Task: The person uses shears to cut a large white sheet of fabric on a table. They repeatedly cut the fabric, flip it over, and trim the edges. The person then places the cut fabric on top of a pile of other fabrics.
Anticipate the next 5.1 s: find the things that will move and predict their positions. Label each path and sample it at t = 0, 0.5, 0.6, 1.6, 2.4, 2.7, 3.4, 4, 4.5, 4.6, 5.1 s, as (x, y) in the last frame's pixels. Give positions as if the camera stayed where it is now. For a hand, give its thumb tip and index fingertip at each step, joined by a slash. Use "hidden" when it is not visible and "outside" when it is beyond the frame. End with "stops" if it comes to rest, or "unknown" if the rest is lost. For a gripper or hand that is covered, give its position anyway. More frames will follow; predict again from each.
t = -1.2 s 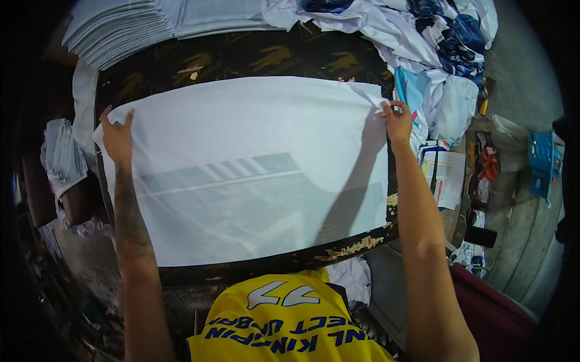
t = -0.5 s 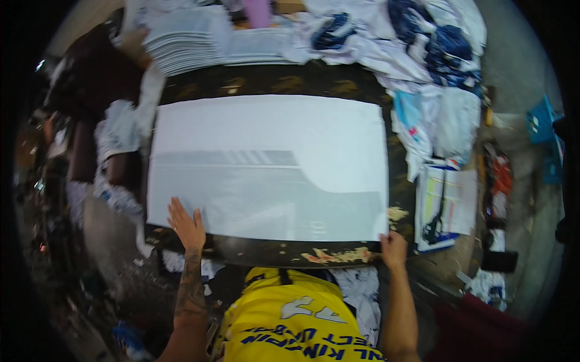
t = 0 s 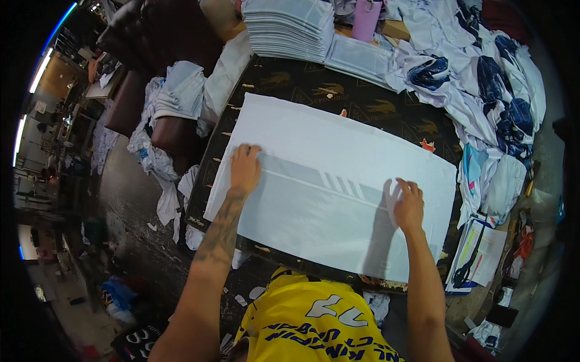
white jersey fabric panel with navy print: (328, 186) (329, 182) (341, 191) stops
white jersey fabric panel with navy print: (428, 74) (428, 74) (428, 74) (451, 54) outside (308, 357) (324, 289) (336, 213) (297, 305) (297, 309) (354, 248)
left hand: (258, 159)/(257, 146) (259, 141)/(252, 121) (256, 148)/(247, 126) (272, 137)/(267, 118) unknown
right hand: (404, 201)/(402, 182) (412, 209)/(415, 195) (404, 215)/(409, 205) (480, 22)/(489, 29) unknown

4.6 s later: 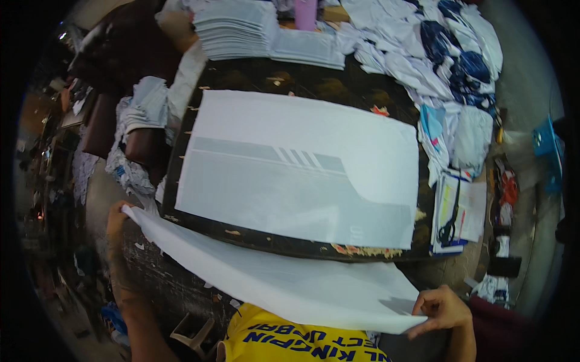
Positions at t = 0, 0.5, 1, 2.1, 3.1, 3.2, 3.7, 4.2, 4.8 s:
white jersey fabric panel with navy print: (272, 282) (320, 211) (358, 240) (297, 165) (281, 188) (281, 188) (298, 178) (300, 212) (307, 172)
left hand: (131, 211)/(130, 208) (146, 119)/(149, 124) (339, 247)/(353, 230) (203, 97)/(201, 90) (172, 216)/(166, 212) (170, 218)/(166, 214) (235, 228)/(245, 224) (165, 245)/(145, 236) (219, 107)/(216, 109)
right hand: (405, 331)/(416, 314) (495, 172)/(486, 171) (485, 273)/(495, 270) (445, 153)/(446, 148) (397, 262)/(404, 248) (397, 263)/(405, 250) (360, 256)/(361, 246) (411, 287)/(421, 279) (427, 153)/(427, 164)

